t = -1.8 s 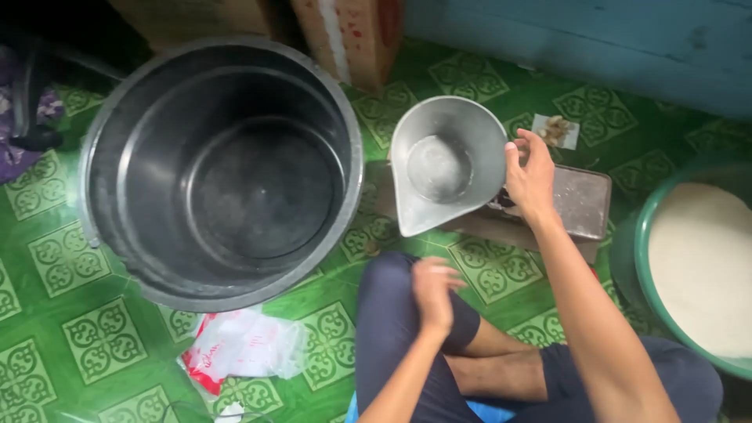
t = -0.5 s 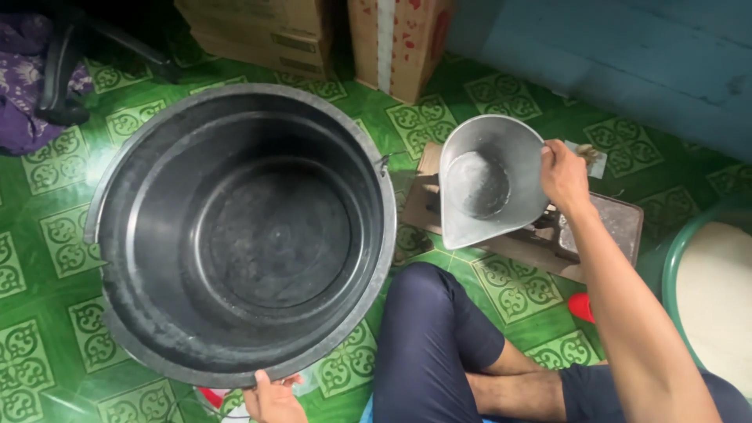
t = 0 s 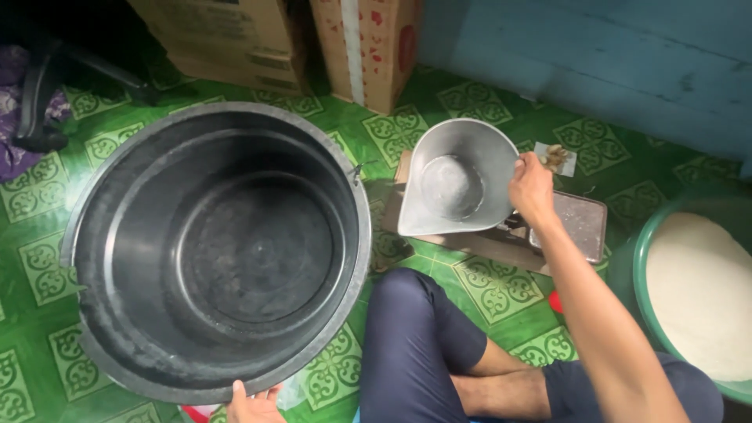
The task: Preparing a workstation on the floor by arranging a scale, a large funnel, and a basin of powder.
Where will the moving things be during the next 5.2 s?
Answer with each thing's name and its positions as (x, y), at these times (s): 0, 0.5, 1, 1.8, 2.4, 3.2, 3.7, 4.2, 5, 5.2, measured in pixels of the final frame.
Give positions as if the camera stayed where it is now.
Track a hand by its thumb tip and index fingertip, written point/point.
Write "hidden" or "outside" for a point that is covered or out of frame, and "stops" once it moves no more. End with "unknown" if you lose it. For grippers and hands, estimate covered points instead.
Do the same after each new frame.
large black plastic tub: (219, 249) (218, 246) (219, 247) (209, 237) stops
left hand: (237, 383)/(241, 372) (238, 379)/(245, 369) (242, 377)/(245, 370) (314, 368)/(325, 360) (475, 293)/(471, 283) (501, 199)/(497, 203) (496, 196)/(495, 203) (500, 194)/(504, 203) (504, 253)/(506, 264) (486, 325)/(482, 320)
right hand: (522, 162)/(519, 160) (524, 184)/(527, 179) (517, 202)/(520, 194) (584, 244)/(591, 229) (602, 261)/(624, 245) (605, 239)/(606, 230) (607, 238)/(603, 227) (607, 238)/(605, 225) (614, 237)/(619, 227) (613, 236)/(623, 224)

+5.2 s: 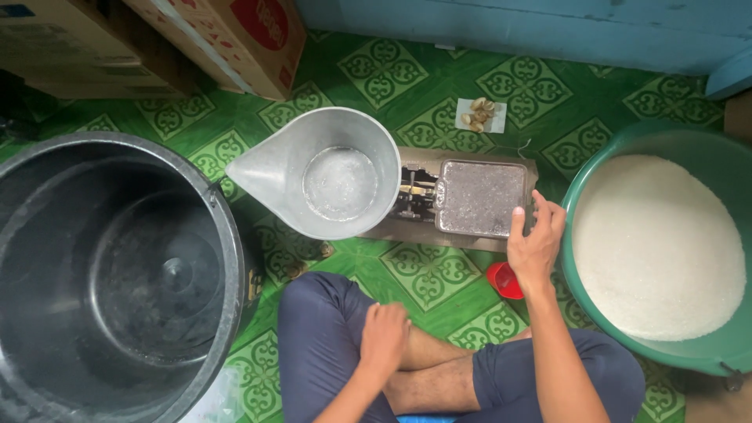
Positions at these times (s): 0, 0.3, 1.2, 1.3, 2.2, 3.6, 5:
left hand: (409, 322)/(405, 316) (427, 325)/(419, 328) stops
right hand: (520, 211)/(536, 192) (500, 215)/(518, 194) (478, 226)/(487, 209) (474, 227)/(486, 209) (460, 231)/(473, 235) (477, 223)/(485, 220) (484, 222)/(489, 220)

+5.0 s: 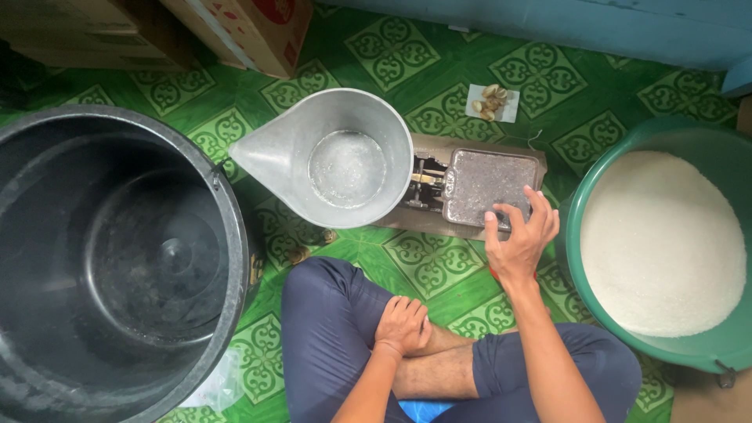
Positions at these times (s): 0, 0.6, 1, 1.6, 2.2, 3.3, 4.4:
right hand: (490, 214)/(495, 212) (489, 214)/(495, 212) (488, 213)/(494, 212) (489, 213)/(491, 214) (491, 213)/(493, 213) (477, 218)/(508, 184) (469, 223)/(501, 187)

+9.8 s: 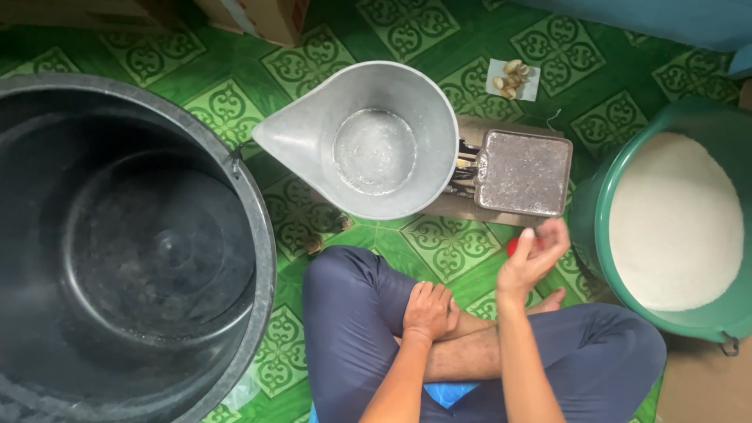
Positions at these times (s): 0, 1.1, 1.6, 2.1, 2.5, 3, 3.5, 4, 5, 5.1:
right hand: (529, 228)/(558, 223) (570, 154)/(557, 164) (569, 155)/(556, 167) (570, 154)/(556, 166) (570, 153)/(559, 165) (579, 196)/(580, 198) (541, 217)/(554, 205) (533, 213)/(547, 204) stops

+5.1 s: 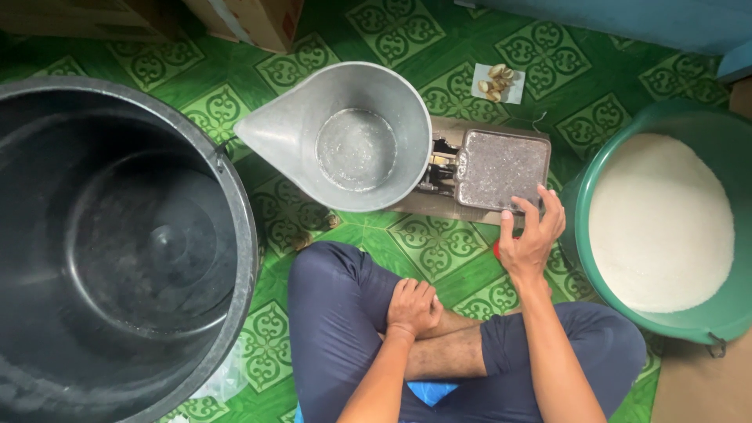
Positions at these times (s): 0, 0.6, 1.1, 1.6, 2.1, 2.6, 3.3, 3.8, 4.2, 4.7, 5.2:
left hand: (436, 298)/(430, 298) (436, 310)/(430, 306) outside outside (409, 418)/(413, 409) (435, 351)/(437, 345) (408, 256)/(414, 248) (435, 186)/(429, 177) (433, 163)/(427, 161) (433, 164)/(423, 162) (434, 155)/(428, 158)
right hand: (505, 212)/(514, 204) (539, 347)/(546, 343) outside (637, 387)/(608, 391) (702, 371)/(707, 367) (694, 376)/(694, 371) (527, 227)/(537, 210) (540, 182)/(555, 164) (560, 168)/(552, 162) (550, 177)/(540, 165) (534, 172)/(539, 163)

